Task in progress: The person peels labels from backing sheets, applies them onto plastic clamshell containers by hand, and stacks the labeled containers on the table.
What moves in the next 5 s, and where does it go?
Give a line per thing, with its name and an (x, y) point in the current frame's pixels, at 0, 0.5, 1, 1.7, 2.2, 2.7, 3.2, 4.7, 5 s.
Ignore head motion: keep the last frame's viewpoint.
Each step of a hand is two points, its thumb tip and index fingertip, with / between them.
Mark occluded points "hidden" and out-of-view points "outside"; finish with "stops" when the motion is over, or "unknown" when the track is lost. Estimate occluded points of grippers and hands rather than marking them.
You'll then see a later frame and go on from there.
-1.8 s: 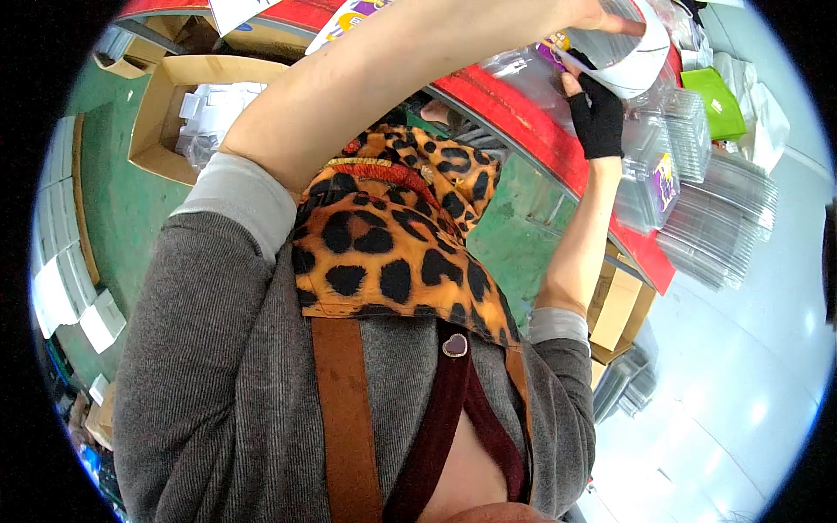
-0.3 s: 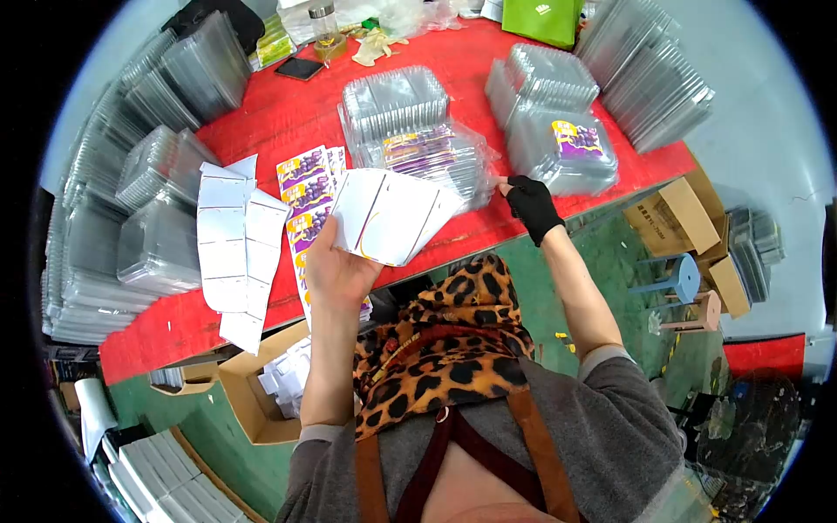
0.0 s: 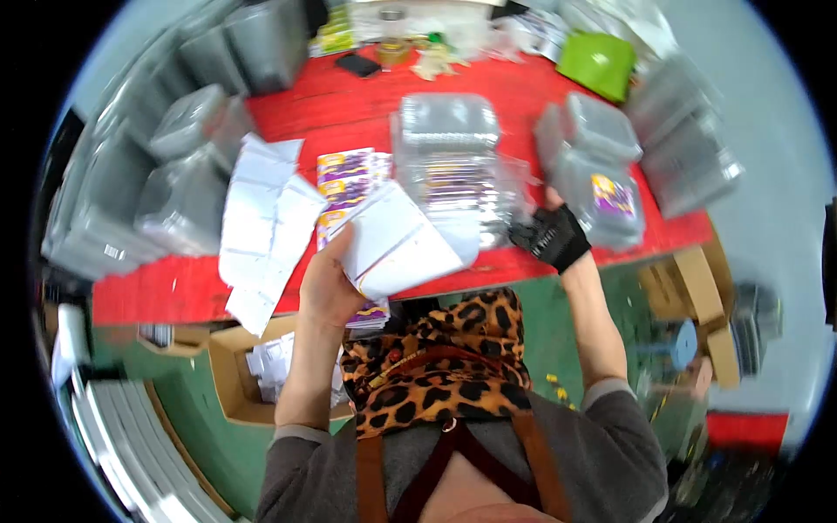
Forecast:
empty white backing sheet: (403, 243) (273, 227) (275, 227) (277, 183) stops
bunch of labeled clear clamshells: (458, 177) (460, 175) (462, 159) (607, 165) (597, 165) stops
grape label backing sheet: (345, 196) (345, 196) (345, 196) (345, 196) (352, 224) (357, 238) (354, 249) (381, 261) (369, 239)
purple and yellow grape label: hidden (354, 305) (354, 305) (354, 305) (359, 311) (353, 316) (368, 317) (407, 314) (394, 312)
purple and yellow grape label: hidden (351, 265) (351, 265) (351, 265) (350, 270) (350, 274) (360, 275) (387, 271) (377, 281)
purple and yellow grape label: hidden (348, 227) (348, 227) (348, 227) (349, 232) (350, 236) (354, 238) (368, 234) (364, 245)
purple and yellow grape label: hidden (346, 193) (346, 193) (346, 193) (349, 197) (351, 201) (350, 204) (354, 201) (355, 210)
purple and yellow grape label: (345, 163) (345, 163) (345, 163) (345, 163) (349, 167) (352, 171) (348, 173) (350, 173) (351, 181)
left hand: (347, 224)/(373, 213) (256, 179)/(242, 157) (297, 203)/(282, 183) (302, 152)/(291, 138) (384, 242)/(373, 208) (317, 313)/(317, 336) (338, 336)/(346, 345) (388, 339)/(393, 336) (404, 320)/(412, 324)
right hand: (552, 186)/(517, 193) (520, 166)/(487, 173) (504, 206)/(510, 167) (654, 192)/(648, 185) (609, 218)/(615, 204) (433, 337)/(440, 336) (408, 329)/(417, 327) (428, 294)/(428, 295) (418, 314)/(417, 300)

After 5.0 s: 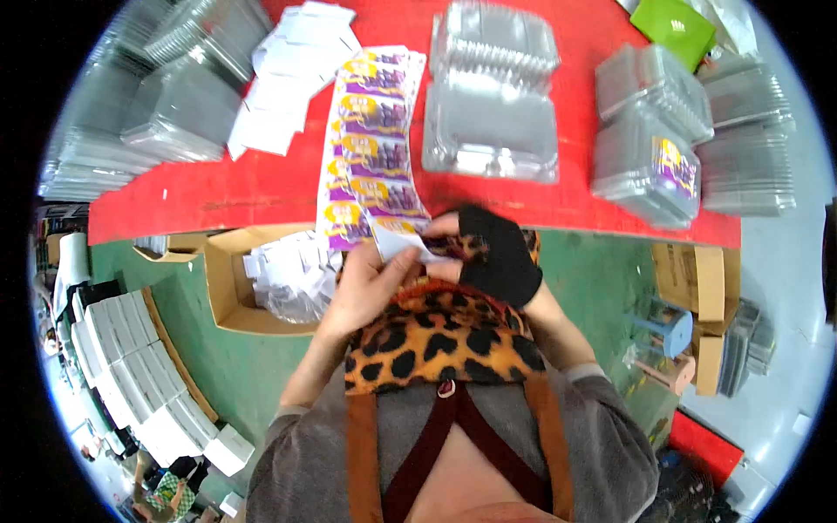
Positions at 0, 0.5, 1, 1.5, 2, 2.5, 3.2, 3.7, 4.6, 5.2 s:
grape label backing sheet: (381, 154) (357, 139) (360, 133) (365, 138) (373, 144) (384, 173) (384, 180) (390, 142) (429, 149) (414, 158)
stack of clear clamshells: (493, 92) (493, 92) (492, 87) (488, 127) (486, 139) stops
clear plastic clamshell: (493, 89) (493, 89) (492, 87) (487, 129) (484, 139) (484, 137) (487, 136) (492, 137) (486, 123) (486, 123)
purple and yellow grape label: (402, 239) (554, 114) (498, 115) (490, 168) (487, 184) (493, 182) (493, 182) (505, 164) hidden hidden
purple and yellow grape label: (387, 197) (360, 164) (363, 135) (372, 150) (383, 174) (396, 189) (398, 197) (386, 151) (429, 161) (437, 194)
purple and yellow grape label: (378, 154) (356, 142) (350, 108) (357, 126) (371, 149) (374, 156) (371, 165) (359, 124) (390, 135) (411, 144)
purple and yellow grape label: (373, 112) (351, 109) (341, 78) (349, 99) (363, 121) (361, 126) (355, 135) hidden hidden hidden
purple and yellow grape label: (373, 78) (349, 76) (346, 73) (343, 70) (358, 89) (350, 96) (341, 109) hidden hidden hidden
left hand: (412, 253)/(421, 257) (359, 205)/(379, 220) (364, 176)/(386, 192) (370, 200)/(388, 201) (382, 199)/(396, 194) (395, 225)/(406, 224) (398, 234)/(409, 233) (392, 183)/(401, 165) (433, 203)/(439, 195) (440, 220)/(439, 203)
right hand: (431, 252)/(433, 234) (566, 142)/(570, 122) (507, 134)/(503, 120) (494, 199)/(489, 172) (488, 226)/(513, 175) (554, 222)/(555, 214) (567, 233)/(557, 224) (578, 220)/(578, 204) (474, 210)/(485, 181) (477, 204)/(468, 184)

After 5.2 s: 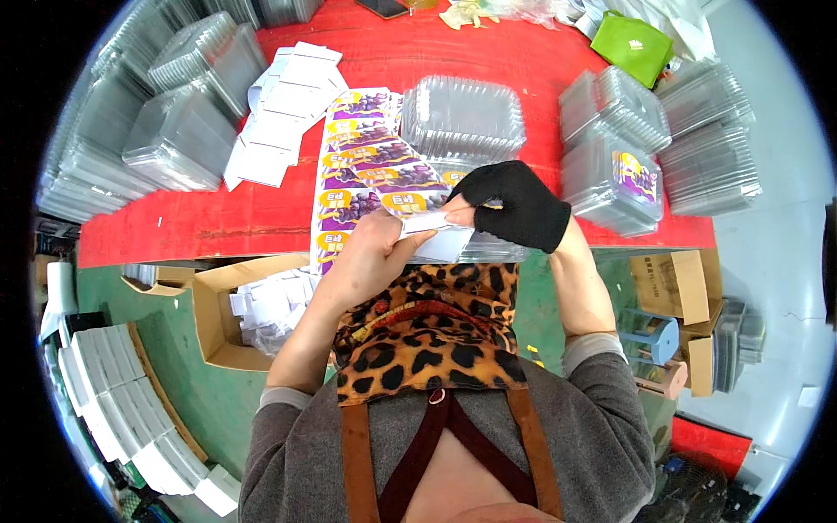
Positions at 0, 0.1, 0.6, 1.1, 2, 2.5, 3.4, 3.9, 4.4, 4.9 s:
grape label backing sheet: (399, 190) (399, 183) (389, 126) (389, 137) (387, 167) (390, 169) (418, 196) (420, 223) (435, 204) (411, 198)
clear plastic clamshell: (463, 154) (463, 154) (479, 148) (479, 150) (485, 161) (485, 160) (498, 161) stops
clear plastic clamshell: hidden hidden (464, 193) (464, 193) (465, 192) (466, 192) (482, 191) (485, 187) (487, 180) (488, 174)
purple and yellow grape label: (425, 213) (452, 187) (484, 224) (466, 213) (469, 213) (469, 211) (499, 197) hidden hidden hidden
purple and yellow grape label: (396, 177) hidden hidden hidden hidden hidden hidden (403, 186) (434, 191) (461, 207)
left hand: (428, 237)/(426, 223) (433, 230)/(431, 212) (367, 115)/(406, 103) (367, 128)/(400, 117) (370, 162)/(395, 144) (371, 164)/(397, 149) (393, 196)/(396, 178) (418, 204)/(405, 180) (443, 227)/(444, 211) (442, 235)/(440, 216)
right hand: (459, 220)/(450, 205) (495, 181)/(487, 169) (497, 252)/(486, 233) (467, 247)/(465, 226) (540, 243)/(530, 239) (546, 246)/(531, 244) (572, 231)/(569, 216) (466, 282)/(467, 268) (469, 244)/(471, 212) (499, 206)/(491, 192)

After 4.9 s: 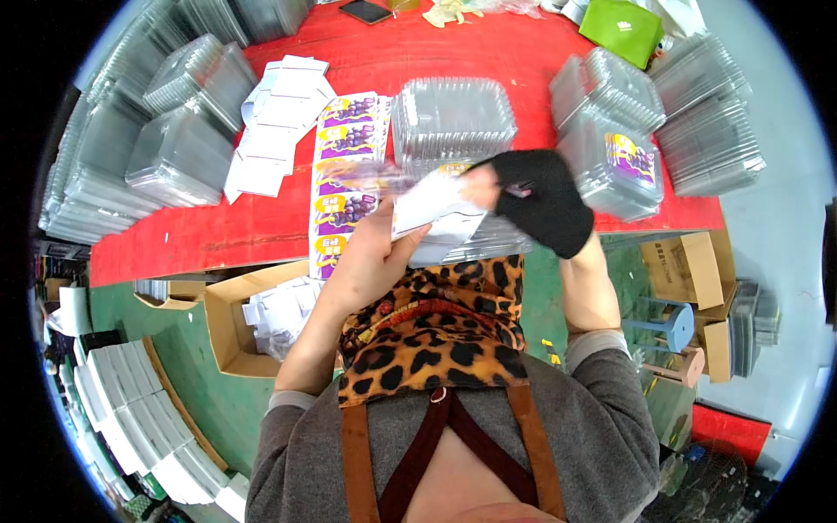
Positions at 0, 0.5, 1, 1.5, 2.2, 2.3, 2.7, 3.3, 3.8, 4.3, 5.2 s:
grape label backing sheet: (392, 196) (379, 116) (387, 125) (388, 143) (398, 164) (399, 164) (402, 179) (355, 232) (355, 232) (350, 206) (386, 216)
clear plastic clamshell: (455, 146) (466, 148) (468, 148) (470, 153) (475, 153) (474, 153) (471, 157) (459, 157) (457, 158) (464, 139) (620, 126)
clear plastic clamshell: (468, 166) (469, 160) (471, 160) (474, 167) (480, 173) (479, 172) (477, 175) (460, 166) (458, 163) (465, 143) (619, 130)
clear plastic clamshell: hidden (458, 192) (458, 192) (458, 192) (467, 194) (467, 193) (475, 193) (461, 172) (459, 167) (465, 146) (617, 132)
purple and yellow grape label: hidden hidden hidden hidden (480, 164) (479, 163) (482, 164) (464, 181) (463, 193) (473, 197) (645, 155)
purple and yellow grape label: (438, 200) (477, 232) (468, 211) (467, 211) (468, 217) (468, 217) hidden hidden hidden hidden hidden
purple and yellow grape label: hidden hidden hidden hidden hidden hidden hidden hidden hidden (335, 165) (382, 204)
purple and yellow grape label: hidden hidden hidden hidden hidden hidden hidden hidden hidden (330, 137) (364, 156)
left hand: (425, 230)/(424, 212) (336, 143)/(371, 126) (342, 148)/(375, 133) (344, 164)/(374, 147) (351, 181)/(379, 165) (351, 180)/(379, 164) (349, 178)/(378, 161) (332, 247)/(331, 213) (320, 216)/(321, 204) (342, 234)/(333, 209) (374, 246)/(381, 231)
right hand: (476, 196)/(468, 183) (502, 253)/(490, 235) (485, 232)/(471, 214) (499, 224)/(507, 201) (539, 233)/(537, 232) (543, 230)/(533, 233) (568, 201)/(533, 202) (540, 176)/(506, 176) (512, 199)/(502, 170) (530, 209)/(523, 154) (670, 173)/(675, 169)

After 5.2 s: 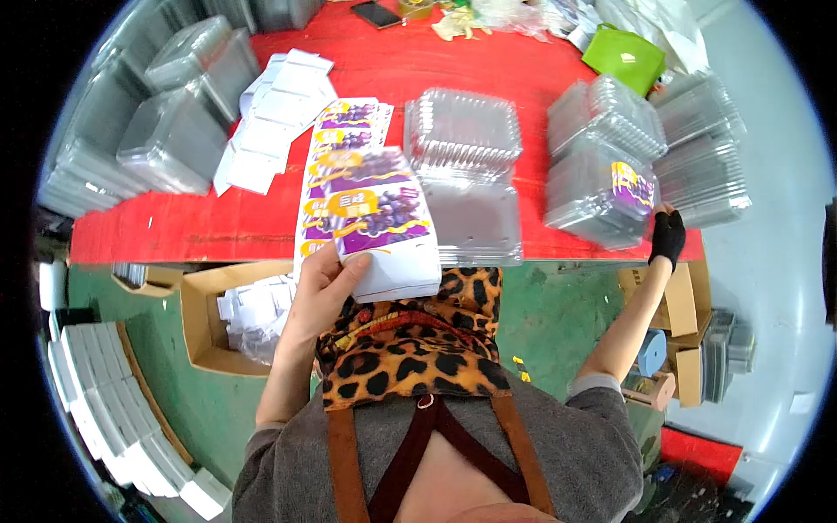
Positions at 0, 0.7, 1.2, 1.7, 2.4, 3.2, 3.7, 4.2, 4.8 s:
grape label backing sheet: (379, 229) (399, 283) (365, 261) (353, 269) (388, 263) (420, 309) (425, 309) (431, 300) (305, 310)
purple and yellow grape label: (377, 216) (399, 267) (489, 190) (465, 214) (458, 220) (447, 228) stops
purple and yellow grape label: (364, 166) (372, 197) (376, 214) (358, 223) (388, 236) hidden hidden (405, 318) (492, 206)
left hand: (365, 258)/(373, 243) (408, 297)/(414, 288) (345, 304)/(343, 290) (349, 299)/(349, 276) (384, 282)/(392, 267) (400, 314)/(384, 319) (411, 333)/(393, 327) (407, 335)/(397, 325) (316, 277)/(328, 260)
right hand: (656, 206)/(661, 203) (435, 287)/(425, 266) (510, 214)/(511, 198) (476, 238)/(467, 219) (425, 276)/(419, 242) (414, 312)/(400, 294) (421, 317)/(417, 302) (441, 302)/(442, 297) (512, 210)/(496, 209)

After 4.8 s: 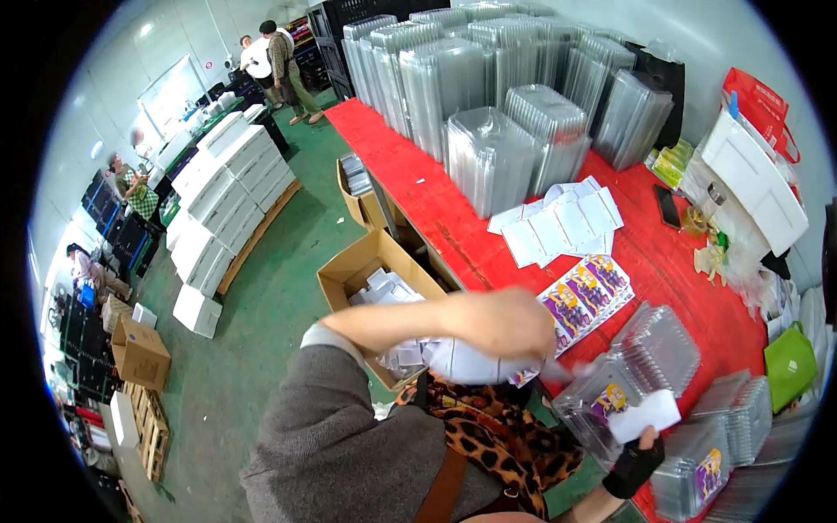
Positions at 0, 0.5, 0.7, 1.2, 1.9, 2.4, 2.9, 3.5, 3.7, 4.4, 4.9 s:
grape label backing sheet: (471, 360) (592, 181) (567, 227) stops
clear plastic clamshell: hidden hidden hidden hidden (643, 400) (643, 400) (643, 400) (644, 400) (644, 397) (648, 382) (649, 384)
purple and yellow grape label: (643, 416) (630, 439) (632, 442) (633, 442) (630, 435) (627, 410) (629, 417) (629, 417) (630, 414) hidden hidden
left hand: (539, 359)/(549, 357) (609, 203)/(634, 184) (606, 367)/(643, 344) (562, 427)/(615, 405) (645, 383)/(659, 372) (647, 379)/(659, 367) (637, 395)/(651, 383) (627, 398)/(646, 386) (630, 397)/(650, 386) (516, 388)/(553, 357) (512, 359)/(524, 354)
right hand: (648, 429)/(638, 421) (640, 448)/(634, 437) (640, 451)/(634, 442) (635, 450)/(631, 439) (608, 455)/(619, 442) (606, 427)/(614, 415) (622, 443)/(644, 436) (627, 465)/(628, 460) (630, 465)/(629, 459) (636, 446)/(649, 419) (637, 447)/(657, 421)

